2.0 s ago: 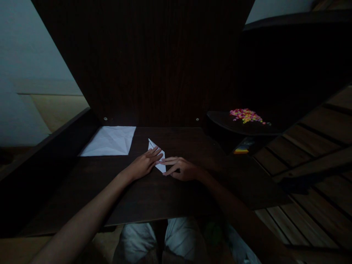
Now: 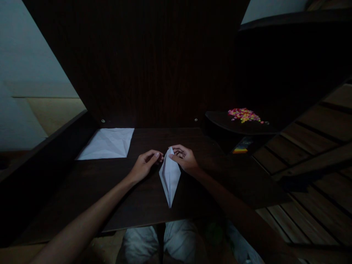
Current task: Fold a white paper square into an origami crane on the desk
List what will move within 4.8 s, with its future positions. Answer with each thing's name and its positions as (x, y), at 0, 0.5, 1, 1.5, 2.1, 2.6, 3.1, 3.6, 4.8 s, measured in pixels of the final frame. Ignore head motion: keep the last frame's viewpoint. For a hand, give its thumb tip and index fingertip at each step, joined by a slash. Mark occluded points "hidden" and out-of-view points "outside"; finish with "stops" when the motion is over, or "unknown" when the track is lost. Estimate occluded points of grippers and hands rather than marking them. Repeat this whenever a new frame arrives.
folded white origami paper: (170, 172) (170, 176) (167, 178) (165, 179) (167, 175) (169, 174) (166, 168) (165, 170) (163, 167)
left hand: (160, 155)/(163, 157) (166, 163)/(168, 164) (168, 168)/(168, 167) (168, 168)/(166, 167) (165, 168)/(168, 161) (165, 172)/(168, 159) (162, 167)/(162, 165) (162, 164)/(159, 168) (160, 165)/(156, 166)
right hand: (170, 156)/(170, 150) (168, 158)/(168, 155) (167, 158)/(167, 156) (166, 160)/(166, 156) (170, 154)/(170, 153) (170, 154)/(170, 153) (168, 159)/(168, 158) (167, 161)/(167, 162) (168, 166)/(170, 165)

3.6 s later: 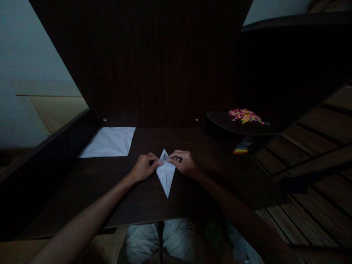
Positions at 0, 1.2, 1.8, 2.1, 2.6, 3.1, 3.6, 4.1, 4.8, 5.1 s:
folded white origami paper: (166, 169) (164, 166) (164, 169) (163, 168) (165, 170) (160, 163) (158, 158) stops
left hand: (163, 163)/(160, 167) (161, 164)/(157, 165) (164, 161)/(161, 166) (163, 161)/(161, 152) (168, 171)/(170, 160) (159, 163)/(165, 159) (155, 157)/(156, 153) (153, 154)/(153, 154) (159, 160)/(156, 151) (160, 160)/(155, 154)
right hand: (168, 160)/(168, 161) (169, 165)/(171, 164) (168, 160)/(168, 163) (170, 160)/(172, 156) (171, 159)/(167, 154) (172, 159)/(169, 156) (174, 158)/(173, 157) (173, 158)/(173, 157) (172, 159)/(170, 157) (172, 159)/(168, 157)

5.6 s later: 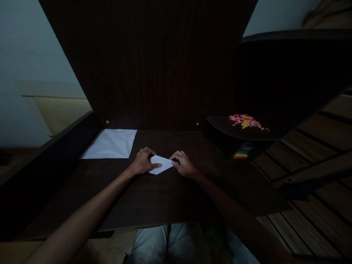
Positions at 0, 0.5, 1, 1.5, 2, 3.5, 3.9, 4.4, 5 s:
folded white origami paper: (156, 164) (157, 165) (161, 158) (163, 150) (167, 154) (156, 153) (155, 153) (166, 152) (165, 169)
left hand: (161, 166)/(156, 157) (161, 164)/(159, 153) (158, 162)/(158, 165) (149, 150)/(150, 151) (150, 150)/(149, 151) (153, 151)/(151, 158) (150, 147)/(146, 158) (155, 154)/(155, 152) (167, 170)/(167, 164)
right hand: (173, 162)/(170, 161) (172, 160)/(169, 158) (178, 152)/(177, 151) (182, 150)/(178, 148) (180, 152)/(178, 150) (172, 159)/(169, 160) (171, 160)/(168, 163) (184, 146)/(186, 149) (175, 152)/(176, 155)

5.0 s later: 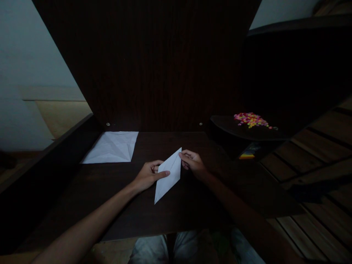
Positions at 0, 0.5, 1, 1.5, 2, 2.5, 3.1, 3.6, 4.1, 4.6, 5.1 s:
folded white origami paper: (169, 173) (166, 165) (166, 169) (162, 164) (160, 162) (162, 159) (162, 158) (161, 160) (166, 162) stops
left hand: (171, 175)/(170, 167) (166, 165)/(164, 164) (169, 171)/(166, 165) (166, 169)/(162, 159) (164, 166)/(160, 157) (160, 159)/(160, 158) (159, 159)/(153, 150) (158, 160)/(155, 154) (156, 160)/(158, 154) (158, 159)/(159, 155) (160, 161)/(159, 154)
right hand: (178, 155)/(179, 158) (172, 165)/(174, 166) (172, 163)/(174, 166) (166, 162)/(168, 162) (161, 164)/(165, 162) (163, 162)/(165, 156) (165, 158)/(165, 157) (164, 157)/(165, 158) (165, 158)/(166, 156) (166, 157)/(168, 153) (164, 160)/(168, 153)

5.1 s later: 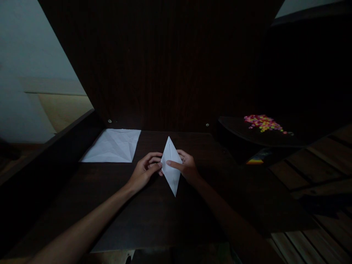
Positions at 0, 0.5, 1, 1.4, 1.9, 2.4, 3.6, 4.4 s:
folded white origami paper: (172, 164) (168, 165) (167, 169) (169, 171) (171, 169) (171, 167) (172, 165) (173, 168)
left hand: (163, 165)/(162, 156) (166, 165)/(163, 155) (167, 169)/(160, 154) (167, 169)/(162, 154) (168, 172)/(164, 156) (167, 169)/(162, 156) (166, 169)/(163, 156) (167, 172)/(167, 160)
right hand: (168, 163)/(171, 155) (166, 163)/(169, 156) (166, 162)/(165, 160) (167, 161)/(168, 161) (170, 157)/(170, 158) (173, 156)/(174, 155) (174, 153)/(174, 154) (174, 152)/(175, 155)

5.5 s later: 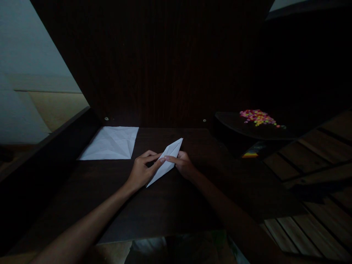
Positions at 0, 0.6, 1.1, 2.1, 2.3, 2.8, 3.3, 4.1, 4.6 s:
folded white origami paper: (167, 161) (168, 168) (174, 164) (163, 158) (163, 159) (161, 159) (161, 160) (169, 175) (168, 174)
left hand: (164, 160)/(166, 155) (167, 165)/(167, 165) (168, 169)/(169, 168) (162, 158)/(161, 161) (164, 160)/(164, 159) (162, 159)/(165, 156) (163, 159)/(164, 157) (172, 176)/(168, 178) (171, 174)/(167, 177)
right hand: (165, 158)/(163, 155) (168, 154)/(170, 155) (172, 149)/(175, 152) (165, 157)/(168, 158) (164, 159)/(169, 159) (170, 156)/(167, 157) (169, 155)/(168, 159) (168, 158)/(166, 157) (170, 159)/(168, 157)

